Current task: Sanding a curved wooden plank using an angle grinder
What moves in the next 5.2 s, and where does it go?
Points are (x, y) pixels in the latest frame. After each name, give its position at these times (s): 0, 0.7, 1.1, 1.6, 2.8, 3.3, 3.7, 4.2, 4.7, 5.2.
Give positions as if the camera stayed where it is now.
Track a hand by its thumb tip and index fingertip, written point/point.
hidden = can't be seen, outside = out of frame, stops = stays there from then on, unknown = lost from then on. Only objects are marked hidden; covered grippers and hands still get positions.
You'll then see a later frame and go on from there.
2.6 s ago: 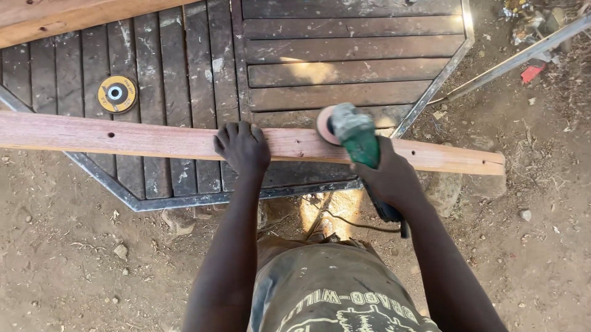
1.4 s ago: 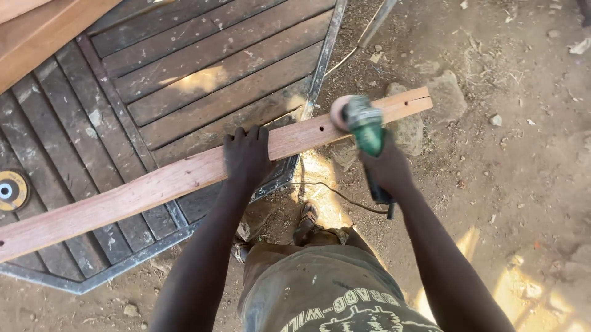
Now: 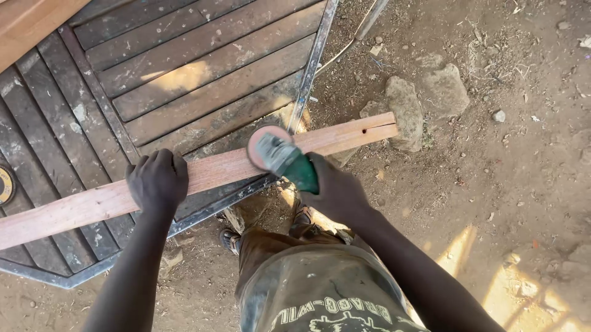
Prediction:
curved wooden plank: (106, 202) (105, 204) (104, 206) (107, 203) (106, 203) (91, 207) (84, 213) (103, 204) (86, 207) (98, 208)
green angle grinder: (295, 169) (363, 159) (415, 158) (351, 178) (409, 170) (341, 175) (280, 196) (361, 155) (117, 225) (388, 156)
left hand: (177, 152)/(171, 167) (181, 156)/(173, 165) (178, 158)/(173, 168) (177, 157)/(172, 171) (176, 158)/(172, 168) (158, 153)/(156, 162) (95, 181)/(95, 190) (89, 186)/(94, 185) (96, 228)/(61, 198) (99, 229)/(64, 197)
right hand: (297, 193)/(308, 154) (352, 182)/(372, 153) (404, 168)/(424, 157) (351, 201)/(366, 163) (399, 182)/(419, 165) (331, 193)/(357, 165) (275, 220)/(297, 180) (339, 162)/(365, 152) (118, 254)/(133, 203) (376, 166)/(397, 161)

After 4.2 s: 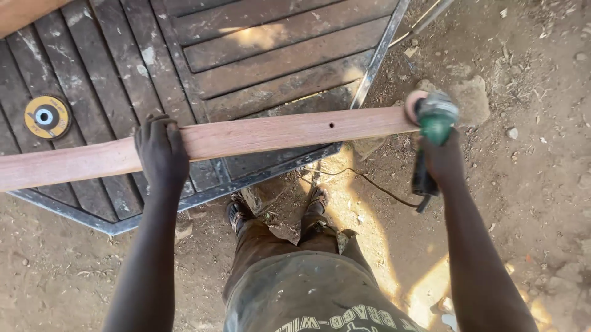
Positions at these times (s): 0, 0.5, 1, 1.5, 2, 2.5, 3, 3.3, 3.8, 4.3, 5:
curved wooden plank: (180, 146) (157, 148) (167, 152) (163, 152) (161, 151) (167, 152) (164, 149) (160, 148) (146, 153) (155, 151) (160, 151)
green angle grinder: (434, 134) (221, 159) (455, 140) (447, 179) (415, 162) (465, 159) (304, 141) (245, 154) (220, 178) (219, 204) (350, 211)
left hand: (173, 124)/(173, 125) (163, 172)/(134, 135) (167, 173)/(136, 135) (166, 173)/(135, 135) (168, 172)/(136, 134) (168, 174)/(137, 135) (162, 171)/(134, 132) (137, 173)/(116, 136) (125, 176)/(110, 138) (76, 183)/(55, 149) (77, 188)/(61, 155)
right hand: (412, 138)/(435, 133) (222, 188)/(238, 141) (442, 148)/(462, 146) (433, 183)/(446, 185) (402, 177)/(428, 159) (453, 167)/(469, 161) (299, 166)/(319, 130) (241, 181)/(261, 137) (204, 202)/(242, 167) (196, 227)/(238, 200) (338, 213)/(352, 213)

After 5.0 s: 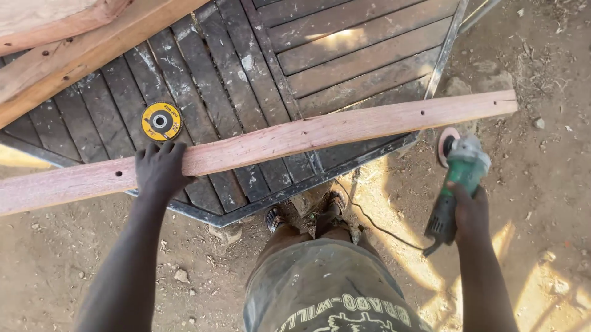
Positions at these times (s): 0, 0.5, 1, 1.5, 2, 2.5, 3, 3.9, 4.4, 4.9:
curved wooden plank: (263, 144) (319, 128) (335, 125) (346, 130) (343, 135) (334, 155) (289, 176) (242, 194) (266, 179) (273, 178)
green angle grinder: (459, 183) (488, 185) (475, 213) (385, 160) (295, 205) (283, 245) (234, 238) (243, 238) (120, 299) (261, 247)
left hand: (196, 181)/(184, 151) (317, 137)/(300, 123) (275, 151)/(272, 118) (204, 208)/(186, 175) (87, 252)/(79, 258) (75, 260)/(90, 252) (74, 253)/(110, 240) (56, 258)/(104, 247) (62, 253)/(108, 244) (87, 249)/(109, 244)
right hand: (450, 184)/(457, 185) (483, 192)/(486, 193) (469, 218)/(472, 219) (382, 169)/(370, 164) (282, 227)/(296, 215) (266, 263)/(290, 245) (219, 251)/(241, 241) (229, 247)/(251, 239) (108, 331)/(143, 287) (247, 259)/(272, 253)

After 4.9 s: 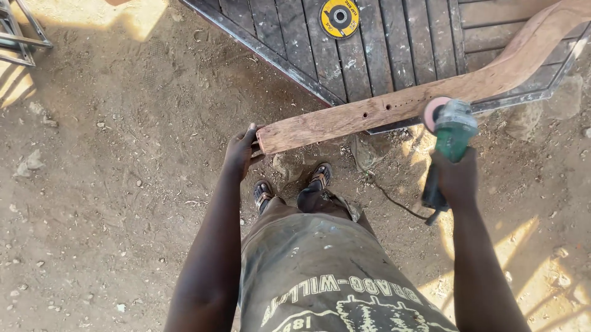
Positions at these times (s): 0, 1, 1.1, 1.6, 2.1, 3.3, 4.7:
curved wooden plank: (508, 72) (505, 75) (505, 69) (515, 63) (511, 60) (525, 60) (507, 66)
green angle grinder: (450, 145) (315, 167) (334, 156) (454, 123) (436, 114) (496, 126) (301, 147)
left hand: (255, 124)/(264, 128) (224, 125)/(265, 127) (226, 120)/(265, 127) (261, 114)/(261, 130) (262, 113)/(265, 133) (262, 112)/(268, 127) (219, 135)/(254, 128)
right hand: (433, 153)/(455, 154) (311, 188)/(333, 158) (325, 180)/(345, 152) (437, 132)/(462, 130) (425, 134)/(445, 117) (482, 136)/(503, 132) (302, 170)/(316, 135)

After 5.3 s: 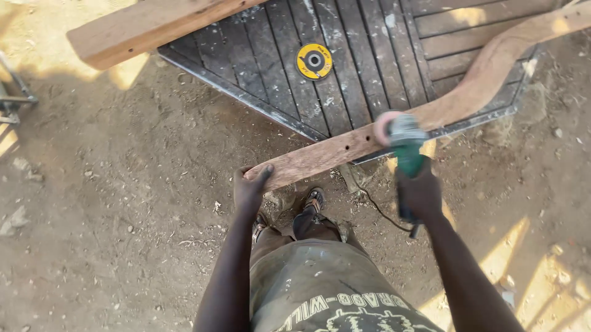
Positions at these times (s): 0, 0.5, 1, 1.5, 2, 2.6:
curved wooden plank: (471, 94) (415, 108) (418, 107) (421, 106) (422, 106) (434, 97)
green angle grinder: (407, 159) (388, 147) (395, 152) (474, 139) (396, 136) (445, 129)
left hand: (275, 167)/(252, 169) (157, 160)/(138, 174) (295, 115)/(286, 117) (294, 109)/(287, 113) (287, 116)/(282, 116) (291, 114)/(284, 118)
right hand: (394, 170)/(418, 162) (382, 165)/(402, 144) (385, 168)/(403, 149) (462, 145)/(484, 138) (398, 154)/(407, 129) (441, 147)/(450, 130)

